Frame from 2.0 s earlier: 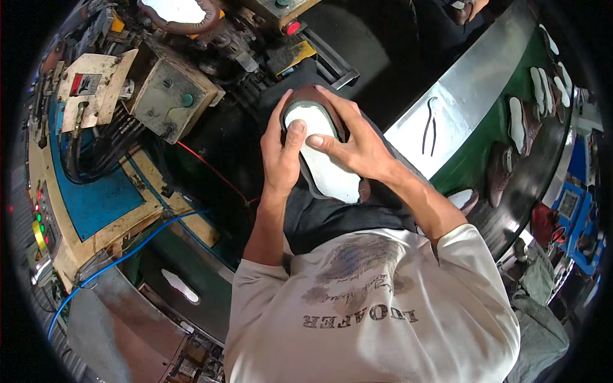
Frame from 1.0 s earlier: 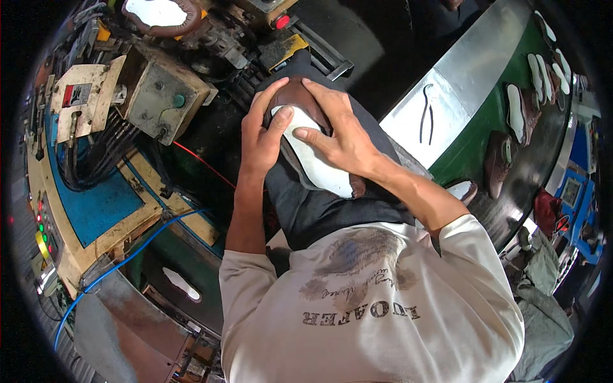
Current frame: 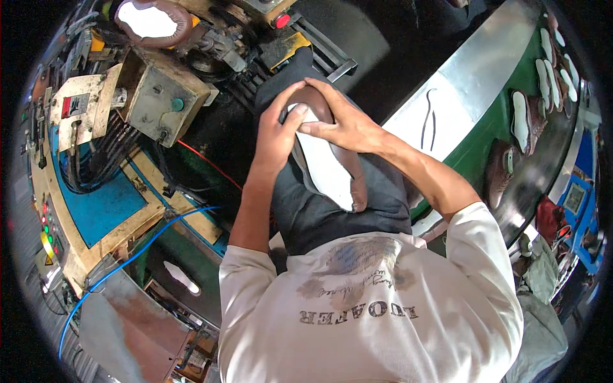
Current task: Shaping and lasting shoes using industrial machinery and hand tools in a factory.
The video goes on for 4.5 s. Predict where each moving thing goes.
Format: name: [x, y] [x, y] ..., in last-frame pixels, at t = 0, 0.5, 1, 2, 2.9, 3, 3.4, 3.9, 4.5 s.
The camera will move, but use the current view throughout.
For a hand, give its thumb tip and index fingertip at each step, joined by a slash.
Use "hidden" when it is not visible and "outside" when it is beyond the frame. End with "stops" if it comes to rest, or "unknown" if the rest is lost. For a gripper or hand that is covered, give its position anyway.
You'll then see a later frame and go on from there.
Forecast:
brown leather shoe with white insole: [324, 151] [338, 151] [336, 152] [330, 127] [279, 19] outside [137, 14] [150, 19] [142, 22]
brown leather shoe with white insole: [153, 22] [153, 22] [153, 22] [153, 22] [153, 13] [137, 24] [150, 172] [220, 183] [225, 169]
left hand: [304, 107]/[302, 86] [311, 115]/[308, 94] [321, 113]/[313, 86] [299, 100]/[280, 80] [146, 6]/[165, 3] [137, 21]/[152, 15] [139, 210]/[174, 154] [202, 198]/[235, 167] [208, 180]/[238, 155]
right hand: [305, 131]/[308, 81] [325, 116]/[322, 83] [333, 117]/[329, 82] [365, 187]/[337, 162] [327, 93]/[287, 50] [276, 54]/[224, 25] [173, 44]/[140, 32] [137, 26]/outside [151, 37]/outside

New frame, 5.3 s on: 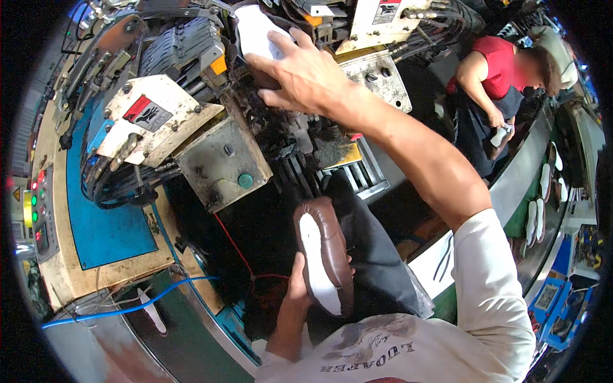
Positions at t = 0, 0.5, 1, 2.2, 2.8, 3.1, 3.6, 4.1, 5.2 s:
brown leather shoe with white insole: [266, 46] [248, 22] hidden hidden hidden hidden hidden hidden [316, 111]
brown leather shoe with white insole: [323, 257] [321, 228] [312, 244] [398, 321] [187, 312] [181, 309] [173, 306] [164, 302] [164, 302]
brown leather shoe with white insole: [446, 341] [446, 341] [446, 341] [446, 341] [446, 341] [446, 341] [405, 342] [491, 308] [375, 273]
left hand: [294, 252]/[333, 243] [294, 222]/[333, 219] [282, 230]/[317, 211] [362, 323]/[374, 280] [208, 311]/[194, 304] [172, 273]/[170, 264] [306, 225]/[306, 212] [435, 282]/[437, 256] [382, 262]/[387, 244]
right hand: [264, 95]/[251, 57] [251, 66]/[239, 37] [347, 216]/[342, 177] [400, 262]/[394, 215] [435, 226]/[430, 216] [501, 263]/[500, 257] [409, 341]/[413, 338] [491, 304]/[492, 297] [392, 287]/[405, 252]

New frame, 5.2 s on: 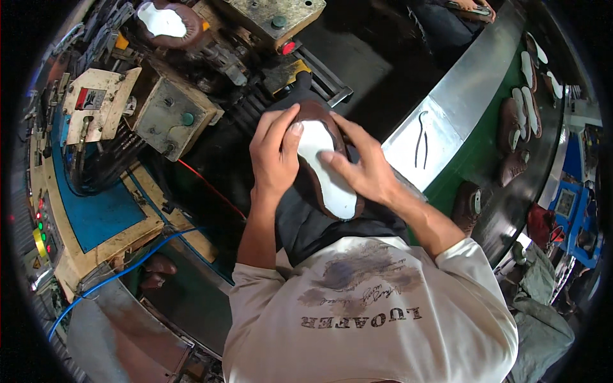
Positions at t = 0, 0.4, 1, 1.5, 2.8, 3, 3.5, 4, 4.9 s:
brown leather shoe with white insole: [170, 24] [170, 24] [170, 24] [170, 24] [170, 24] [170, 24] [170, 24] [170, 24] [158, 52]
brown leather shoe with white insole: [326, 161] [296, 149] [329, 156] [334, 155] [335, 157] [335, 161] [331, 161] [325, 143] [199, 3]
left hand: [296, 129]/[297, 109] [267, 203]/[241, 177] [296, 125]/[297, 103] [312, 115]/[307, 98] [318, 128]/[302, 106] [319, 133]/[304, 109] [296, 110]/[299, 101] [290, 101]/[292, 97] [157, 65]/[159, 56]
right hand: [328, 158]/[337, 120] [323, 158]/[325, 123] [316, 143]/[323, 108] [322, 124]/[325, 97] [331, 124]/[334, 104] [342, 118]/[329, 114] [328, 159]/[333, 120] [348, 194]/[328, 172] [252, 59]/[216, 33]

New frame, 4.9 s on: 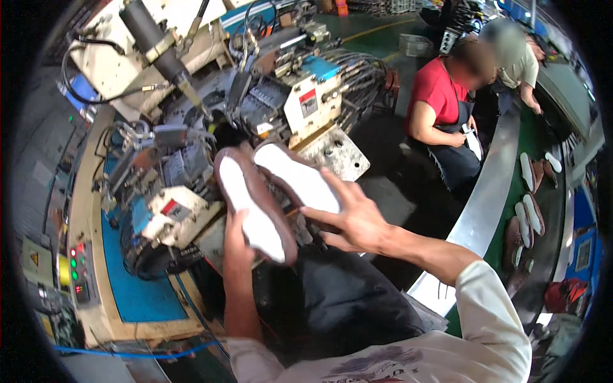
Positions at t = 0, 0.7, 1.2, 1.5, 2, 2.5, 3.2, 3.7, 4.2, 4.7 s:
brown leather shoe with white insole: [254, 206] [267, 334] [289, 312] [291, 288] [286, 268] [309, 284] [307, 327] [208, 375] [207, 365] [207, 365]
brown leather shoe with white insole: [297, 182] [257, 180] [245, 167] [229, 147] [220, 138] hidden hidden hidden hidden hidden
brown leather shoe with white insole: [479, 319] [479, 319] [479, 319] [479, 319] [479, 319] [479, 319] [479, 319] [479, 319] [479, 319] [466, 342]
left hand: [244, 210]/[241, 197] [238, 338]/[267, 316] [266, 320]/[299, 304] [272, 298]/[300, 288] [263, 277]/[290, 267] [283, 269]/[291, 253] [320, 308]/[293, 283] [223, 371]/[203, 372] [283, 285]/[282, 276] [366, 274]/[369, 265]
right hand: [331, 236]/[307, 211] [271, 225]/[255, 199] [252, 206]/[238, 179] [232, 179]/[220, 153] [222, 174]/[211, 149] [324, 281]/[318, 260] [333, 287]/[323, 278] [371, 283]/[366, 279] [507, 310]/[506, 312] [458, 347]/[471, 342]

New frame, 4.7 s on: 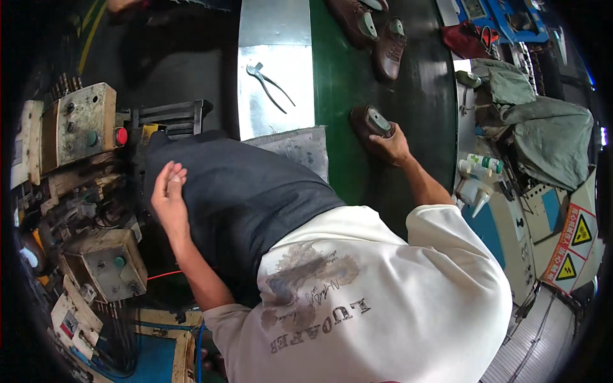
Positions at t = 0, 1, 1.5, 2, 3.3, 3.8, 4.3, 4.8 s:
brown leather shoe with white insole: [374, 132] [203, 188] [200, 211] [199, 215] [220, 193] [215, 188] [201, 186] [204, 184]
left hand: [174, 175]/[172, 162] [205, 216]/[185, 200] [159, 207]/[151, 189] [162, 218]/[151, 197] [181, 192]/[174, 180] [223, 206]/[193, 197] [224, 215]/[197, 197] [157, 186]/[152, 179]
right hand: [374, 137]/[386, 123] [205, 170]/[207, 167] [175, 218]/[159, 183] [171, 205]/[158, 169] [178, 190]/[168, 170] [228, 192]/[226, 165] [266, 216]/[219, 211] [260, 200]/[226, 211]

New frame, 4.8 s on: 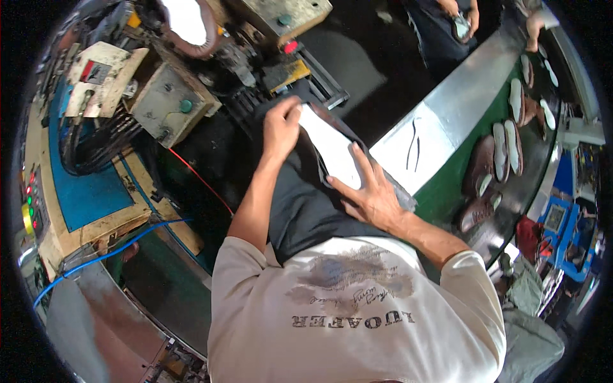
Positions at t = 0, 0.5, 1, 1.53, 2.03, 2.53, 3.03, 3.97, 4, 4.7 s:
brown leather shoe with white insole: [189, 25] [189, 25] [142, 85] [193, 190] [221, 181] [226, 151] [219, 137] [266, 110] [268, 112] [258, 140]
brown leather shoe with white insole: [330, 148] [333, 117] outside [189, 4] [182, 11] outside outside hidden hidden hidden
left hand: [299, 107]/[298, 99] [194, 69]/[204, 65] [113, 125]/[161, 80] [172, 211]/[203, 176] [199, 197]/[230, 170] [204, 159]/[232, 141] [198, 145]/[224, 129] [274, 133]/[237, 103] [281, 137]/[236, 103] [291, 185]/[237, 154]
right hand: [351, 201]/[331, 181] [357, 178]/[339, 152] [221, 43]/[197, 16] unknown

